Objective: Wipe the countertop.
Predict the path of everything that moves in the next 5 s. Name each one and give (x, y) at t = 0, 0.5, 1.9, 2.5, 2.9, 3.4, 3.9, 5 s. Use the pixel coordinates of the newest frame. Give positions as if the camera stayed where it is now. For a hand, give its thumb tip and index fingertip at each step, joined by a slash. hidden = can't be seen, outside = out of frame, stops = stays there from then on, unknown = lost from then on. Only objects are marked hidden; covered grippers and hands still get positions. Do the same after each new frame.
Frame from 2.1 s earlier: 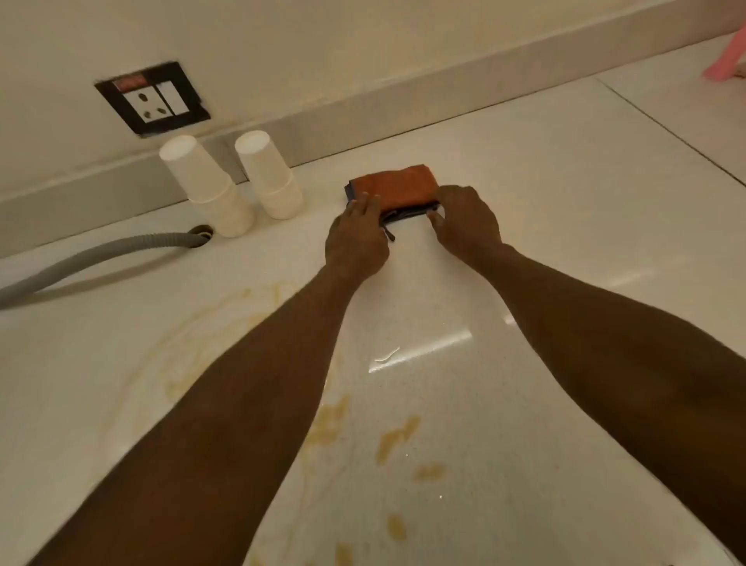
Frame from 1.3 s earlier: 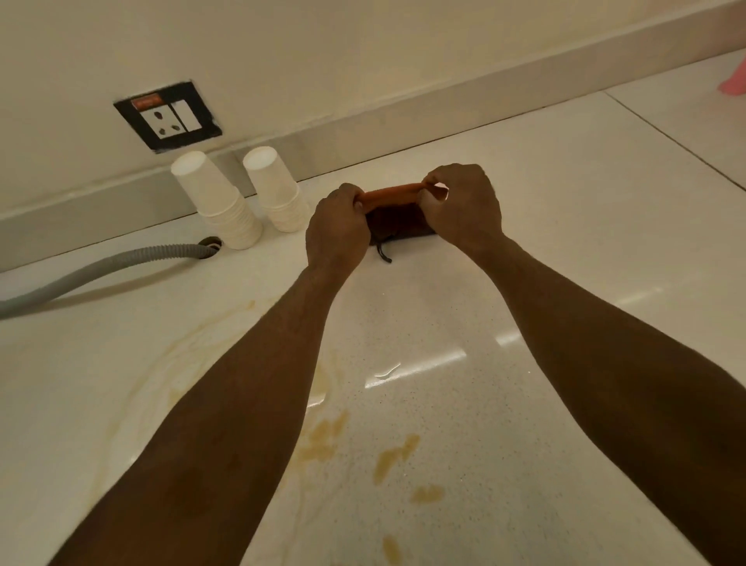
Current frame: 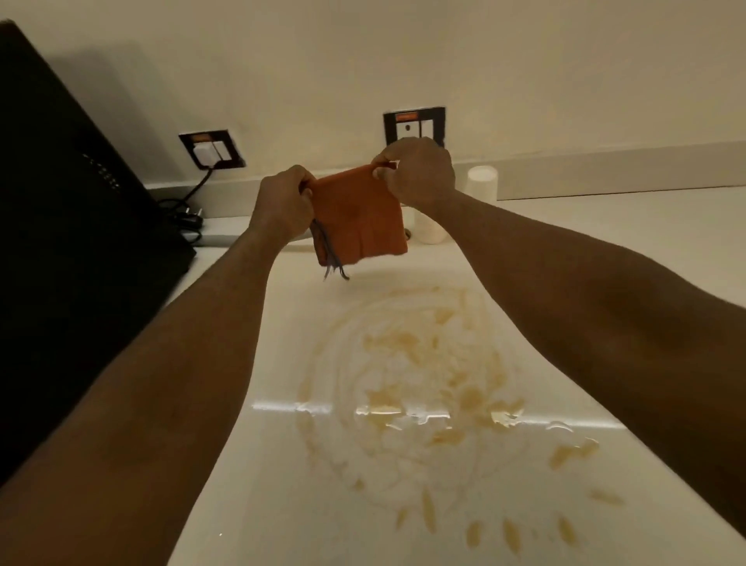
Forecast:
orange rag with blue edging: (358, 216) (342, 319) (354, 296) (375, 306) (492, 322) (494, 303) (446, 351) (659, 449)
left hand: (297, 190)/(308, 185) (306, 363)/(306, 348) (273, 318)/(261, 299) (274, 320)/(264, 300) (275, 320)/(263, 300) (275, 320)/(263, 300) (278, 320)/(264, 300) (284, 361)/(269, 338)
right hand: (372, 169)/(371, 163) (362, 349)/(371, 325) (329, 291)/(338, 268) (350, 299)/(359, 274) (473, 303)/(489, 282) (483, 291)/(493, 270) (419, 332)/(433, 305) (629, 424)/(650, 391)

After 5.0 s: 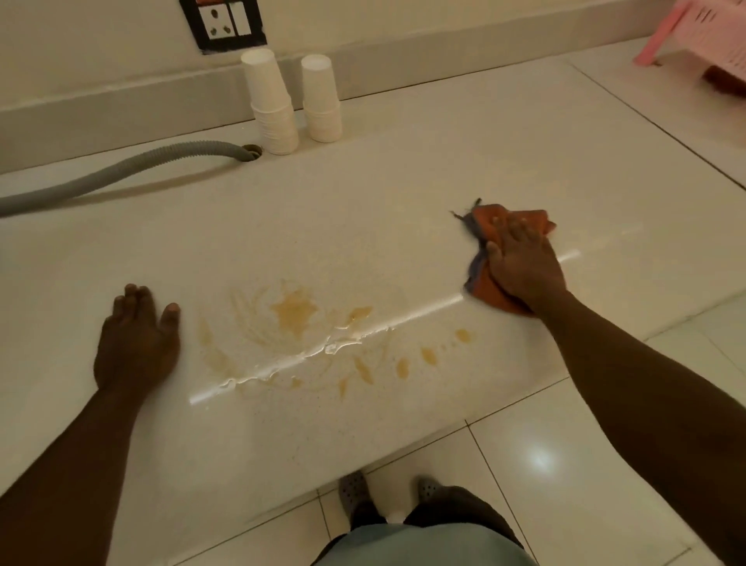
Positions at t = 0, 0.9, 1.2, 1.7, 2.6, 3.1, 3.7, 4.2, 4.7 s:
orange rag with blue edging: (512, 257) (442, 277) (535, 300) (441, 292) (370, 297) (300, 210) (300, 203) (227, 329) (191, 303)
left hand: (175, 305)/(145, 290) (199, 355)/(167, 338) (199, 357)/(166, 340) (203, 354)/(167, 335) (159, 319)/(133, 298) (159, 316)/(131, 294) (159, 317)/(130, 294) (126, 338)/(110, 309) (58, 400)/(41, 376)
right hand: (491, 246)/(499, 220) (415, 273)/(418, 240) (520, 288)/(513, 254) (410, 287)/(416, 250) (349, 287)/(336, 259) (276, 206)/(279, 182) (274, 200)/(275, 177) (203, 340)/(174, 320) (157, 313)/(147, 286)

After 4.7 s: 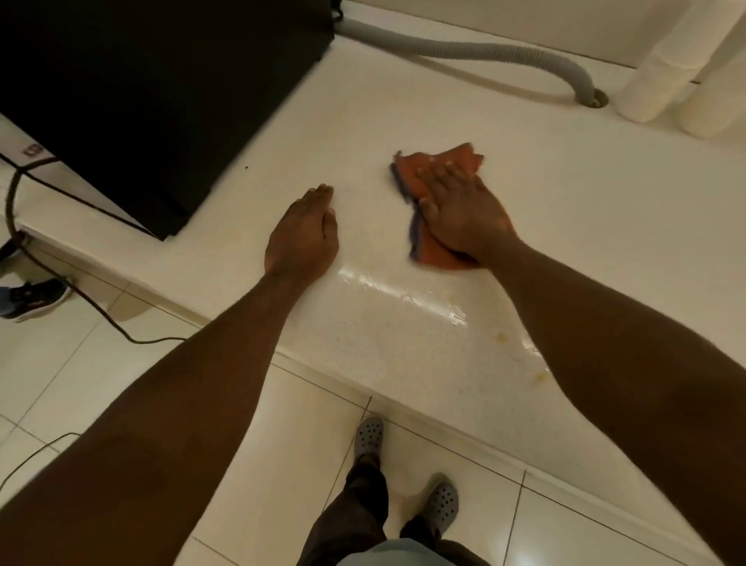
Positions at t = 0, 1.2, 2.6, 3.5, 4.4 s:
orange rag with blue edging: (448, 205) (713, 410) (539, 377) outside outside
left hand: (327, 211)/(324, 185) (411, 238)/(387, 201) (413, 299)/(392, 257) (598, 337)/(587, 277) outside
right hand: (423, 195)/(426, 166) (696, 377)/(739, 361) (510, 373)/(517, 323) outside outside

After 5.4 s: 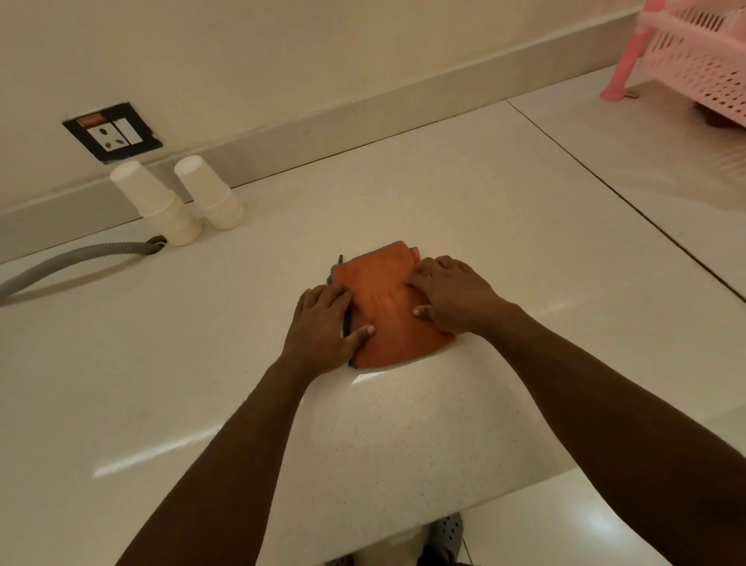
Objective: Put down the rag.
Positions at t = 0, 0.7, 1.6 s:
orange rag with blue edging: (388, 305) (344, 228) (330, 205)
left hand: (372, 325)/(351, 291) (289, 202)/(255, 183) (315, 223)/(307, 205)
right hand: (412, 309)/(408, 275) (369, 181)/(381, 158) (357, 201)/(350, 184)

